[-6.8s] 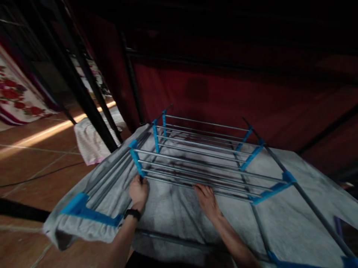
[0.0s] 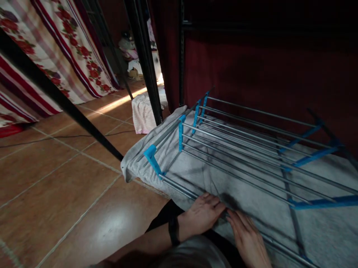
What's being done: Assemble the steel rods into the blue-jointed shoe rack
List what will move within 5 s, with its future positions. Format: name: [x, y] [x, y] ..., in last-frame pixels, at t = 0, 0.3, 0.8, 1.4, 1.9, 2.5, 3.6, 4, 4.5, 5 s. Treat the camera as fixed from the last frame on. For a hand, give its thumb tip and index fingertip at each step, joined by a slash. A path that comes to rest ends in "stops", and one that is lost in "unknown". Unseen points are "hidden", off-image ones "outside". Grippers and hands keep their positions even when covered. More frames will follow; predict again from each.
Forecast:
shoe rack with blue joints: [241, 153] [241, 153] [240, 154] [239, 154] [240, 154] [239, 153] [238, 152] [233, 153] [237, 154] [241, 156]
steel rod: [229, 213] [224, 211] [223, 211] [223, 211] [223, 211] [223, 210] [224, 211] [219, 203] [221, 203] [217, 206]
left hand: [222, 215]/[224, 211] [197, 206]/[204, 201] [161, 179]/[157, 172] [163, 174]/[163, 171] [163, 174]/[164, 171] [163, 174]/[163, 171] [163, 174]/[163, 171] [165, 170]/[164, 167] unknown
right hand: [231, 223]/[225, 213] [231, 222]/[225, 208] [231, 223]/[224, 208] [232, 223]/[225, 209] [232, 222]/[226, 210] [232, 219]/[225, 210] [230, 219]/[224, 210] [229, 213]/[225, 203] [231, 223]/[224, 210] [226, 219]/[219, 208]

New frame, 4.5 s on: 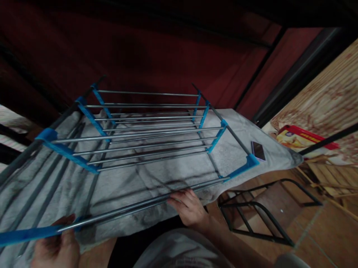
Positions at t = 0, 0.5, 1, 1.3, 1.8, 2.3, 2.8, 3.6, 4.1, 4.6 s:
steel rod: [162, 198] [167, 198] [170, 197] [171, 197] [172, 195] stops

